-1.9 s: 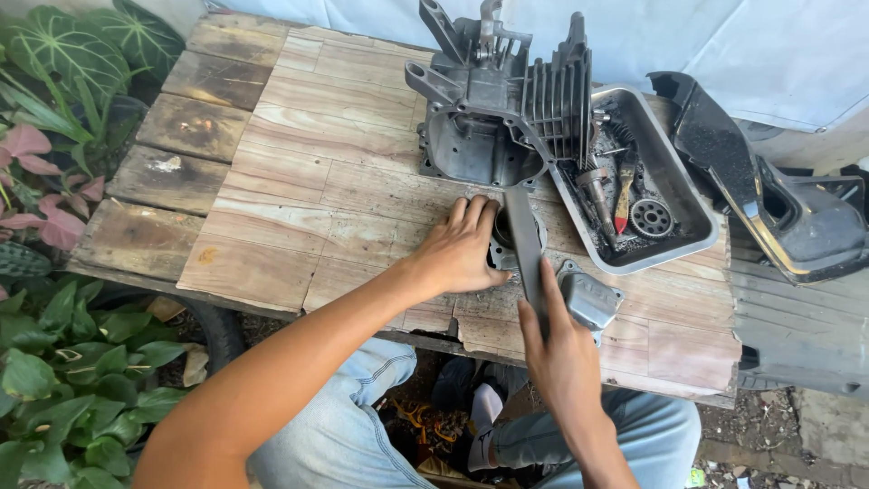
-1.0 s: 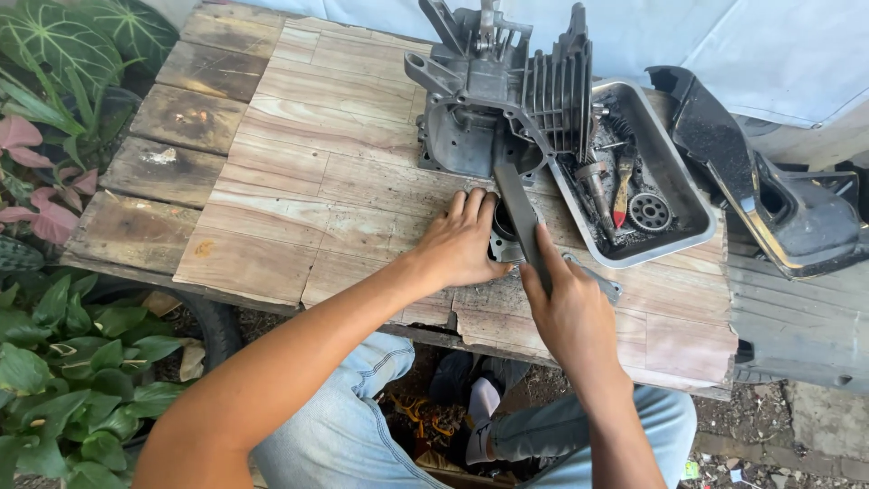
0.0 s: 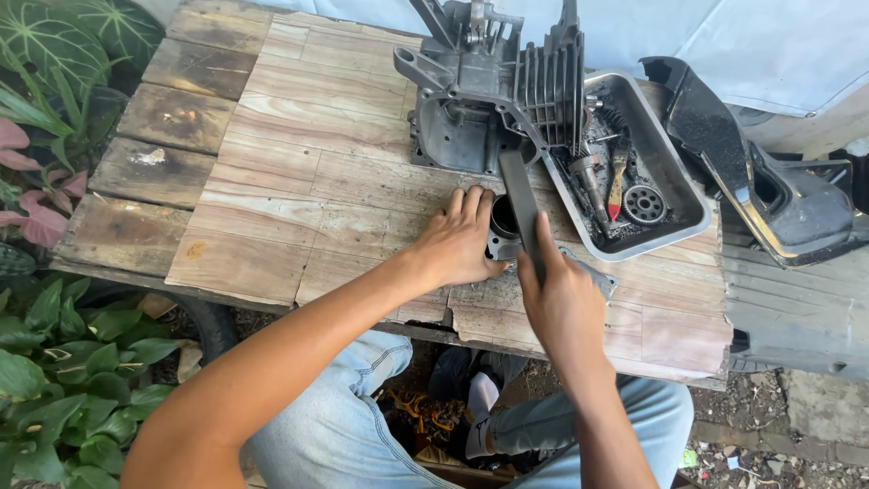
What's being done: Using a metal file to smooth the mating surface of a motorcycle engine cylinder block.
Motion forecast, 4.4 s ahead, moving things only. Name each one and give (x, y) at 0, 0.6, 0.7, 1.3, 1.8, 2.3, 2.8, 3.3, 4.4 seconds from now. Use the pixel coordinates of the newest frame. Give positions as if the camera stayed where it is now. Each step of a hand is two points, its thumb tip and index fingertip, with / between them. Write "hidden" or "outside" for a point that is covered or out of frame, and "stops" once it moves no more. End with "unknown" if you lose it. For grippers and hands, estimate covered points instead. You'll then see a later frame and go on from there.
flat metal file: (524, 213) (516, 209) (515, 206) (517, 219) (515, 210) (521, 229) (528, 253) (534, 265) (535, 262)
right hand: (522, 256)/(540, 216) (513, 252)/(531, 212) (514, 252)/(529, 212) (514, 266)/(528, 223) (509, 252)/(526, 210) (520, 273)/(544, 229) (529, 299)/(551, 253) (532, 314)/(546, 266) (535, 311)/(556, 261)

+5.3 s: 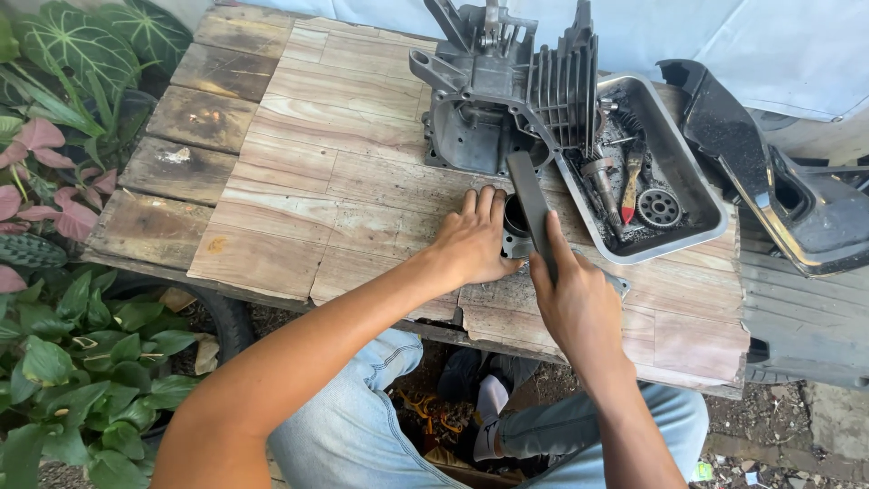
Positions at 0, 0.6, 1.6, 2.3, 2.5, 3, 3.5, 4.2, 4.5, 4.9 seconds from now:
flat metal file: (535, 213) (536, 217) (579, 286) (583, 276) (549, 210) (574, 256) (568, 286) (558, 264) (542, 225) (543, 218)
left hand: (516, 259)/(497, 198) (517, 262)/(499, 198) (527, 265)/(499, 194) (526, 264)/(498, 193) (521, 262)/(501, 196) (524, 266)/(497, 196) (528, 271)/(491, 185) (525, 267)/(486, 188) stops
right hand: (532, 260)/(548, 218) (532, 261)/(548, 218) (588, 332)/(604, 278) (584, 327)/(604, 271) (545, 254)/(561, 211) (574, 308)/(597, 259) (577, 349)/(587, 290) (560, 317)/(580, 278) (544, 273)/(564, 239) (542, 265)/(562, 233)

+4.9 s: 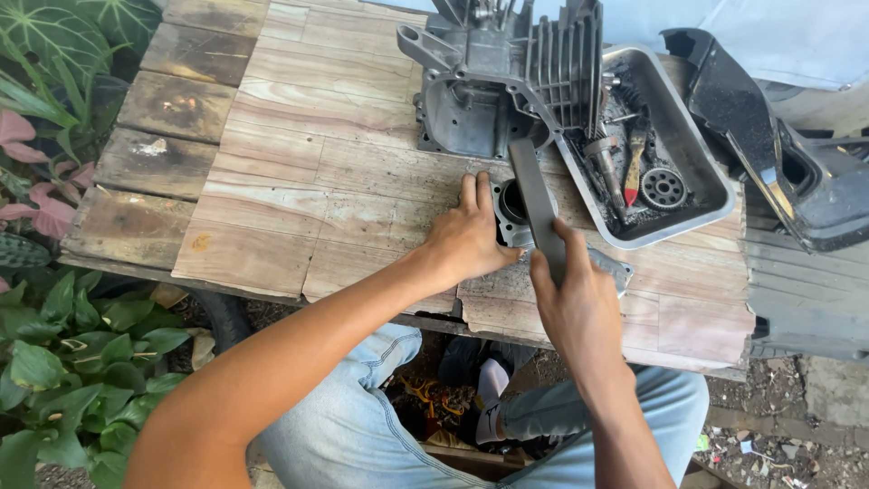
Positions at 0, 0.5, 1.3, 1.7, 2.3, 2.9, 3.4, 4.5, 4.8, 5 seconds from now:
flat metal file: (539, 208) (545, 220) (523, 208) (561, 245) (541, 238) (592, 256) (551, 261) (548, 234) (542, 214) (537, 214)
right hand: (539, 257)/(559, 223) (535, 270)/(555, 238) (527, 250)/(547, 220) (563, 300)/(587, 257) (543, 289)/(563, 254) (590, 308)/(615, 275) (553, 325)/(572, 276) (541, 290)/(554, 242) (538, 265)/(551, 218) (535, 268)/(548, 223)

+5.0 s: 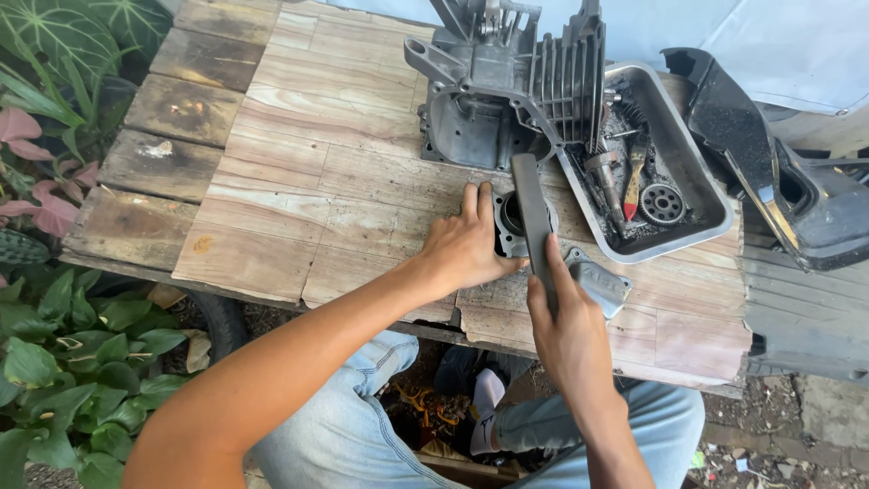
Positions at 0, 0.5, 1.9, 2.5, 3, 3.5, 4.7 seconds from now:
flat metal file: (536, 228) (534, 216) (544, 246) (541, 229) (538, 214) (544, 225) (536, 222)
right hand: (534, 282)/(547, 237) (531, 266)/(544, 223) (541, 306)/(558, 253) (537, 289)/(556, 240) (534, 265)/(546, 218) (538, 276)/(550, 232) (536, 279)/(553, 233)

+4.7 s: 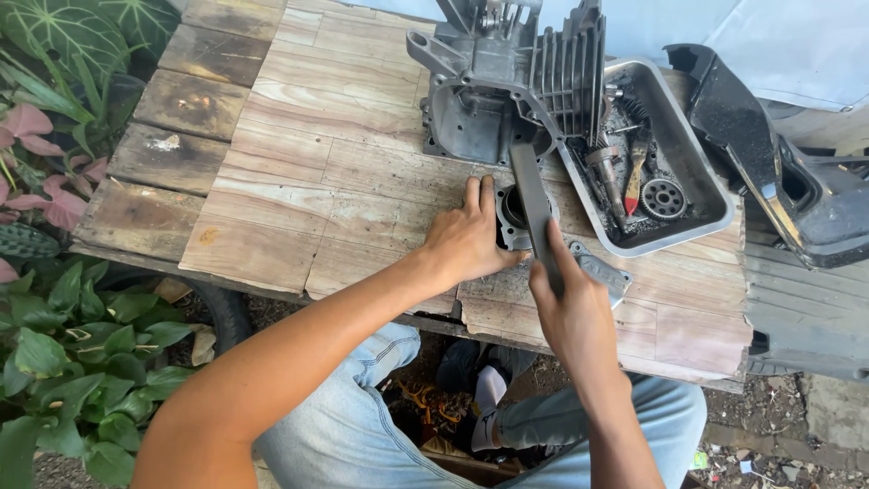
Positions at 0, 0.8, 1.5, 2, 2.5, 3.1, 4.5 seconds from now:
flat metal file: (538, 215) (533, 225) (569, 259) (568, 241) (567, 229) (572, 215) (578, 266)
right hand: (537, 271)/(555, 226) (530, 282)/(543, 236) (562, 317)/(585, 266) (562, 293)/(577, 249) (555, 280)/(577, 242) (558, 262)/(577, 222) (574, 318)/(585, 274)

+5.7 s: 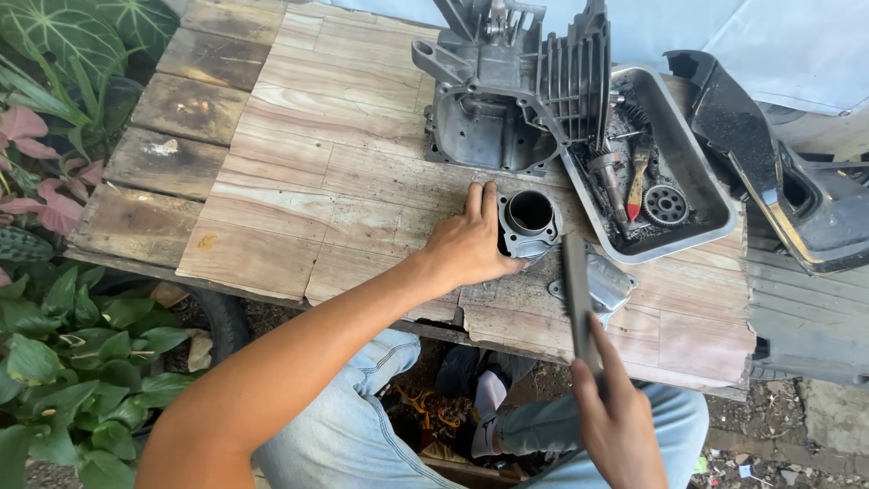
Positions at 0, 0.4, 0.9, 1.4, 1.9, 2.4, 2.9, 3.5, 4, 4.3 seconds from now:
flat metal file: (581, 308) (525, 248) (551, 271) (546, 230) (551, 233) (559, 227) (567, 245) (560, 223) (553, 234) (552, 255)
left hand: (525, 264)/(486, 181) (518, 264)/(493, 185) (522, 262)/(489, 179) (522, 262)/(489, 181) (514, 259)/(496, 185) (523, 265)/(490, 179) (520, 266)/(488, 181) (520, 261)/(492, 185) (504, 256)/(488, 183) (511, 256)/(491, 184)
right hand: (579, 366)/(594, 319) (529, 304)/(548, 249) (544, 333)/(572, 280) (536, 293)/(567, 243) (533, 286)/(560, 243) (542, 286)/(577, 240) (549, 308)/(585, 263) (540, 280)/(572, 236) (539, 284)/(566, 244) (541, 313)/(566, 267)

